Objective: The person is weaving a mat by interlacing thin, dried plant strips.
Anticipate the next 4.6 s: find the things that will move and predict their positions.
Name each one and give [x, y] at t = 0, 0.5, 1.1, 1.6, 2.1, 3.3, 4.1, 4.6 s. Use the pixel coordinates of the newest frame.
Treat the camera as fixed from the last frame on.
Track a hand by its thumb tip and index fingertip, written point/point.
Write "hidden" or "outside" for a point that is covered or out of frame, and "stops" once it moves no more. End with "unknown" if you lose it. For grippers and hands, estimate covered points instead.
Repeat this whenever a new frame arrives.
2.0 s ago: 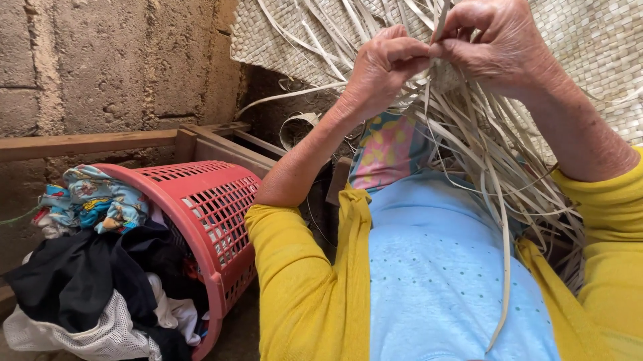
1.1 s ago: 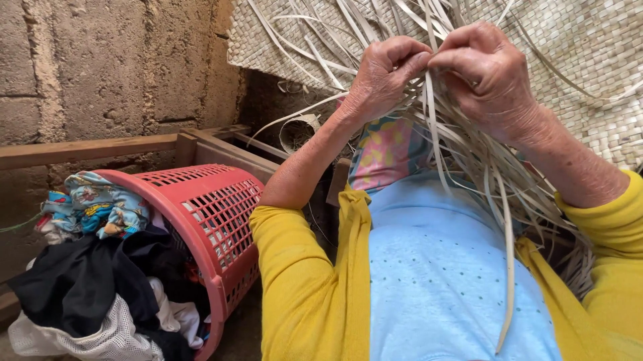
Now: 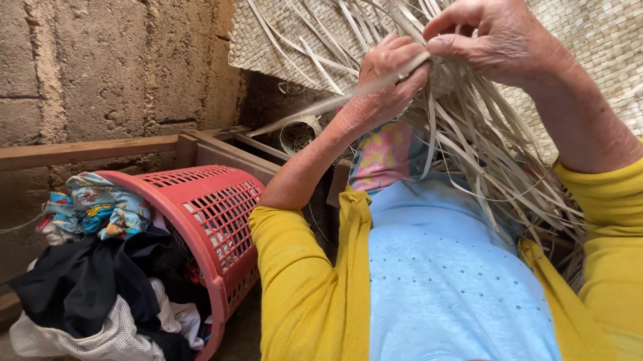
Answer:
partly woven mat with loose strips: [447, 80] [442, 96] [439, 91] [437, 90] [449, 74] [446, 70] [453, 60] [446, 62]
left hand: [429, 64]/[433, 66] [436, 62]/[429, 70] [432, 65]/[430, 68] [433, 66]/[431, 67] [434, 66]/[425, 74] [426, 70]/[426, 65] [435, 61]/[421, 61] [428, 47]/[428, 43]
right hand: [436, 44]/[433, 39] [441, 88]/[434, 81] [439, 71]/[440, 58] [440, 69]/[438, 66] unknown

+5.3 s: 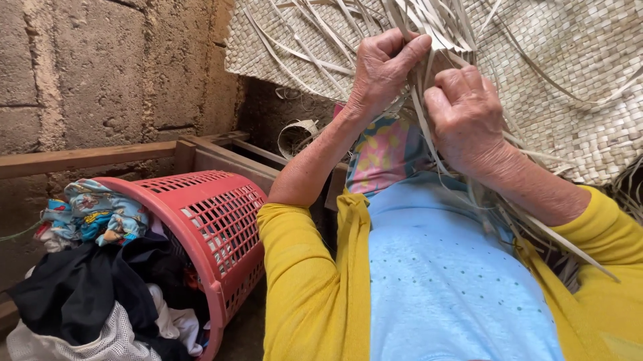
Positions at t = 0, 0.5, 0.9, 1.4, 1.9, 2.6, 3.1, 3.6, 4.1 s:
partly woven mat with loose strips: [437, 62] [449, 75] [458, 70] [469, 70] [460, 56] [453, 65] stops
single dried plant strip: [490, 16] [490, 16] [490, 16] outside [467, 26] [385, 65] [354, 72] [188, 86] [415, 122]
left hand: [425, 43]/[426, 52] [428, 59]/[424, 58] [434, 62]/[415, 72] [444, 64]/[424, 72] [432, 51]/[409, 42] [426, 75]/[425, 67] [258, 100]/[251, 101] [233, 64]/[222, 43] [427, 108]/[419, 119]
right hand: [429, 99]/[433, 95] [497, 65]/[494, 72] outside outside outside [457, 51]/[456, 67] outside/[568, 24] [591, 30]/[604, 6] [424, 148]/[423, 141]

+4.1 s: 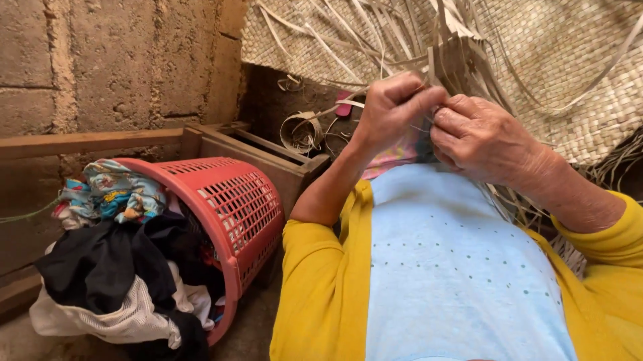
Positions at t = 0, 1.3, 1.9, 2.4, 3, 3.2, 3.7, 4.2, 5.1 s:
single dried plant strip: [427, 112] [490, 62] [496, 79] [517, 88] [470, 116] [463, 116] [476, 158] [477, 157] [475, 117]
left hand: [440, 98]/[432, 109] [431, 110]/[435, 116] [449, 122]/[455, 133] [453, 134]/[457, 144] [456, 97]/[460, 94] [466, 99]/[468, 88] [333, 31]/[346, 43] [444, 95]/[442, 101] [463, 122]/[469, 116]
right hand: [435, 137]/[434, 130] outside/[607, 32] [514, 53]/[512, 59] [618, 20]/[596, 21] [486, 87]/[478, 93] [474, 95]/[468, 101] [465, 113]/[463, 126] [485, 113]/[486, 125] [487, 115]/[483, 121]

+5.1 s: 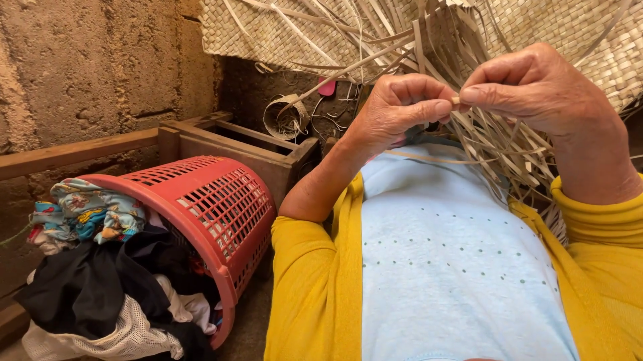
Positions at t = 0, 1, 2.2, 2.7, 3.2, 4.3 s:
single dried plant strip: [457, 104] [454, 111] [451, 111] [450, 110] [448, 109] [471, 106]
left hand: [445, 110]/[451, 103] [443, 113]/[448, 106] [442, 116]/[449, 107] [445, 116]/[450, 107] [444, 115]/[448, 110] [459, 118]/[456, 113]
right hand: [471, 98]/[467, 105] [460, 108]/[462, 107] [462, 107]/[460, 106] [460, 108]/[459, 105] [461, 108]/[459, 105] [472, 94]/[482, 103]

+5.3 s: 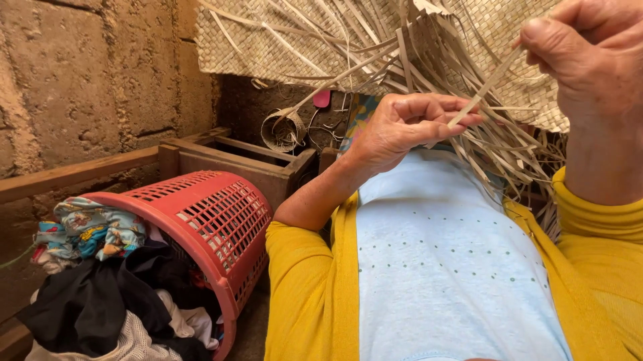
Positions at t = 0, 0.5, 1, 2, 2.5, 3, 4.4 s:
single dried plant strip: [484, 88] [471, 89] [484, 90] [481, 88] [431, 117] [401, 134] [352, 155]
left hand: [452, 135]/[432, 135] [452, 113]/[456, 112] [447, 127]/[435, 134] [436, 129]/[411, 136] [259, 141]/[259, 136] [232, 125]/[224, 128] [383, 169]/[409, 113]
right hand: [520, 27]/[520, 40] [458, 95]/[474, 110] [481, 82]/[491, 87] [577, 43]/[551, 37] [348, 102]/[352, 85] [248, 133]/[251, 136] [417, 182]/[414, 176]

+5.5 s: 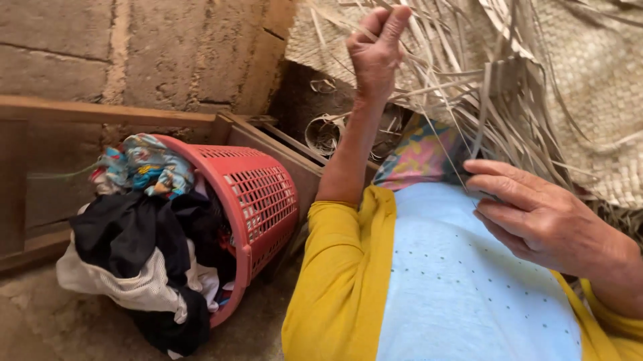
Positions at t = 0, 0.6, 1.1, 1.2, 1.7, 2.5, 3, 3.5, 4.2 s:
partly woven mat with loose strips: [512, 80] [512, 80] [512, 80] [512, 80] [512, 80] [518, 84] [505, 88] [492, 97] [505, 101]
single dried plant strip: [442, 125] [458, 141] [508, 142] [510, 140] [558, 58] [562, 54] [563, 54] [571, 46] hidden
left hand: [399, 21]/[403, 19] [410, 25]/[376, 9] [503, 150]/[505, 148] [507, 144]/[509, 138] [470, 69]/[479, 68] [495, 70]/[496, 66] [489, 69]/[489, 70] [489, 68]/[488, 68] [496, 76]/[495, 69]
right hand: [481, 218]/[479, 212] [529, 189]/[517, 186] [531, 134]/[518, 137] [519, 142]/[523, 125] outside [507, 111]/[510, 112] [515, 93]/[516, 93] [497, 77]/[512, 86] [506, 65]/[504, 60]

